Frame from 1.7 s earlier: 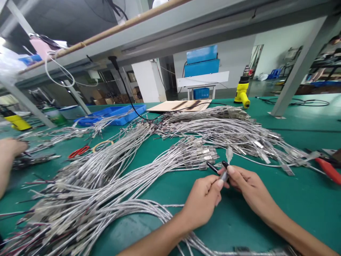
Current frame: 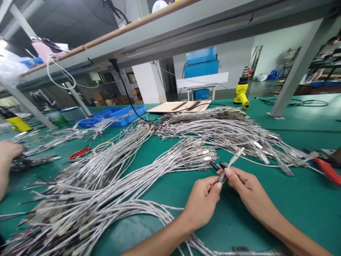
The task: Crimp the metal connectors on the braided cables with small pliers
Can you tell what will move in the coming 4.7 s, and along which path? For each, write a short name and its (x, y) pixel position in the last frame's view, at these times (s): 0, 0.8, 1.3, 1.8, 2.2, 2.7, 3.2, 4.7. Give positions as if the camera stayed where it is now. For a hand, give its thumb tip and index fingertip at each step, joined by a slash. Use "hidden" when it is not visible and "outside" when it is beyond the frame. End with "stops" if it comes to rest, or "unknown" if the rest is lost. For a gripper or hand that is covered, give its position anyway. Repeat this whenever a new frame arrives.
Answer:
small black pliers: (223, 169) (232, 180) (249, 166) (274, 177) stops
silver braided USB cable: (223, 177) (222, 177) (214, 168) (217, 170) (223, 175) (223, 174) (222, 173) (220, 174)
left hand: (225, 182)/(231, 188) (222, 186)/(228, 192) (216, 171)/(222, 182) (216, 177)/(226, 180) (223, 179)/(225, 179) (222, 180)/(221, 174) (222, 177)/(226, 174) (219, 181)/(215, 163)
right hand: (225, 170)/(218, 177) (223, 178)/(217, 177) (239, 162)/(245, 169) (230, 166)/(227, 174) (223, 167)/(225, 180) (227, 169)/(221, 175) (227, 174)/(219, 174) (225, 171)/(214, 163)

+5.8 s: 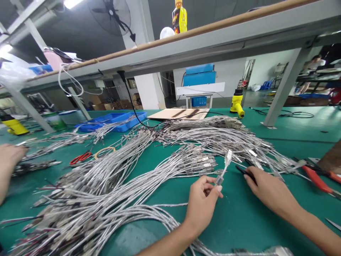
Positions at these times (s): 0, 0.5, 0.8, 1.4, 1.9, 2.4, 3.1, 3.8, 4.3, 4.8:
small black pliers: (249, 174) (237, 182) (238, 179) (230, 188) (233, 184) (230, 191) (231, 178) (231, 191) (225, 175) (241, 174)
silver braided USB cable: (219, 181) (220, 183) (223, 181) (222, 178) (224, 184) (223, 182) (225, 185) (222, 180) (221, 183) (225, 180)
left hand: (222, 185)/(219, 185) (222, 189)/(222, 186) (226, 186)/(231, 187) (223, 181)/(227, 194) (226, 185)/(229, 202) (222, 186)/(229, 195) (226, 189)/(229, 202) (220, 185)/(224, 196) (223, 187)/(227, 196) (227, 185)/(230, 186)
right hand: (247, 175)/(245, 174) (225, 179)/(223, 183) (228, 176)/(223, 175) (223, 182)/(216, 169) (225, 183)/(219, 179) (220, 187)/(214, 175) (225, 179)/(220, 184) (218, 183)/(212, 175) (222, 179)/(216, 179) (238, 172)/(230, 172)

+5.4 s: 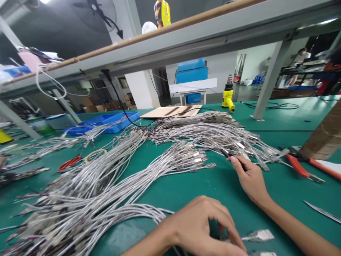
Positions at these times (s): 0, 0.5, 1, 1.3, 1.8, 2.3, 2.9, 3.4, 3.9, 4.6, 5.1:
small black pliers: (235, 159) (231, 159) (229, 160) (232, 160) (231, 160) (216, 166) (217, 174) (215, 184) (213, 185) (209, 180) (214, 175)
silver braided USB cable: hidden hidden hidden (191, 170) (195, 170) (201, 170) (211, 181) (209, 176) (208, 176) (210, 175) (210, 181)
left hand: outside outside/(240, 238) unknown
right hand: (231, 157)/(225, 160) (228, 159)/(224, 162) (227, 160)/(224, 163) (226, 161)/(225, 163) (226, 162)/(224, 164) (219, 168)/(213, 161) (210, 176)/(209, 177) (206, 181)/(203, 173) (203, 182)/(201, 172) (206, 181)/(201, 171) (208, 176)/(207, 179)

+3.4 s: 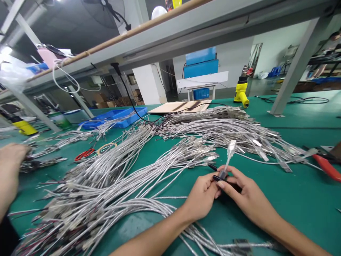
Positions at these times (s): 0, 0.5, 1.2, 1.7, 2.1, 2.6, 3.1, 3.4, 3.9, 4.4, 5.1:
small black pliers: (230, 183) (228, 184) (224, 178) (229, 173) (231, 183) (224, 168) (224, 167) (227, 183) (224, 171) (225, 167) (217, 161)
silver braided USB cable: (223, 174) (222, 174) (224, 173) (225, 180) (223, 174) (222, 175) (225, 179) (221, 173) (222, 173) (226, 174) (218, 169)
left hand: (225, 177)/(232, 186) (221, 179)/(229, 185) (224, 180)/(232, 185) (226, 183)/(231, 193) (222, 179)/(223, 193) (223, 181)/(228, 181) (226, 185)/(231, 185) (217, 179)/(228, 183) (221, 179)/(225, 191) (224, 179)/(227, 196) (220, 175)/(221, 187)
right hand: (220, 180)/(216, 171) (217, 180)/(213, 169) (221, 179)/(214, 168) (223, 174)/(221, 177) (219, 179)/(214, 170) (224, 169)/(216, 170) (226, 167)/(223, 179) (219, 177)/(213, 169) (225, 167)/(220, 174) (225, 164)/(220, 175) (221, 163)/(213, 167)

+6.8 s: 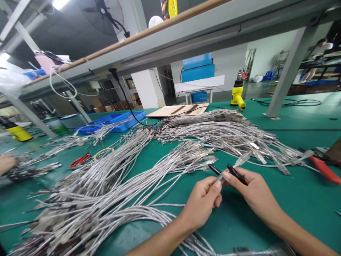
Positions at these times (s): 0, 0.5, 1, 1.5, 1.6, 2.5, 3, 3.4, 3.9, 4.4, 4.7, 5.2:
small black pliers: (233, 174) (230, 186) (231, 175) (230, 178) (223, 172) (230, 188) (229, 179) (233, 177) (230, 186) (230, 188) (223, 173) (223, 172)
left hand: (220, 179)/(229, 186) (220, 180)/(229, 183) (225, 185)/(232, 182) (222, 185)/(228, 185) (222, 185)/(228, 186) (219, 186)/(223, 186) (216, 175)/(224, 184) (222, 183)/(226, 180) (220, 182)/(229, 188) (221, 184)/(223, 183) (225, 185)/(225, 188) (226, 185)/(229, 198)
right hand: (223, 172)/(223, 180) (220, 181)/(214, 169) (225, 173)/(221, 180) (223, 177)/(218, 178) (225, 173)/(219, 179) (219, 183)/(216, 176) (225, 175)/(216, 169) (224, 174)/(224, 181) (222, 182)/(216, 173) (220, 184)/(213, 171) (225, 175)/(216, 175) (225, 173)/(221, 181)

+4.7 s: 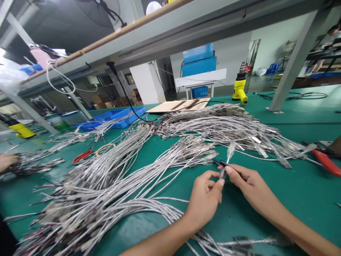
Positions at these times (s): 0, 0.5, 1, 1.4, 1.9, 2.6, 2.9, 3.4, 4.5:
small black pliers: (224, 166) (224, 165) (231, 168) (228, 179) (229, 176) (231, 181) (224, 166) (224, 166) (233, 169)
left hand: (225, 178)/(226, 181) (226, 178)/(229, 190) (222, 173)/(229, 173) (223, 174)/(225, 171) (221, 177)/(223, 175) (222, 174)/(230, 177) (224, 174)/(230, 175) (223, 174)/(231, 185) (225, 179)/(225, 171)
right hand: (225, 169)/(216, 169) (226, 167)/(221, 174) (224, 169)/(219, 166) (222, 176)/(214, 162) (222, 173)/(214, 164) (220, 177)/(214, 164) (225, 169)/(217, 169) (226, 168)/(219, 173) (224, 169)/(222, 172)

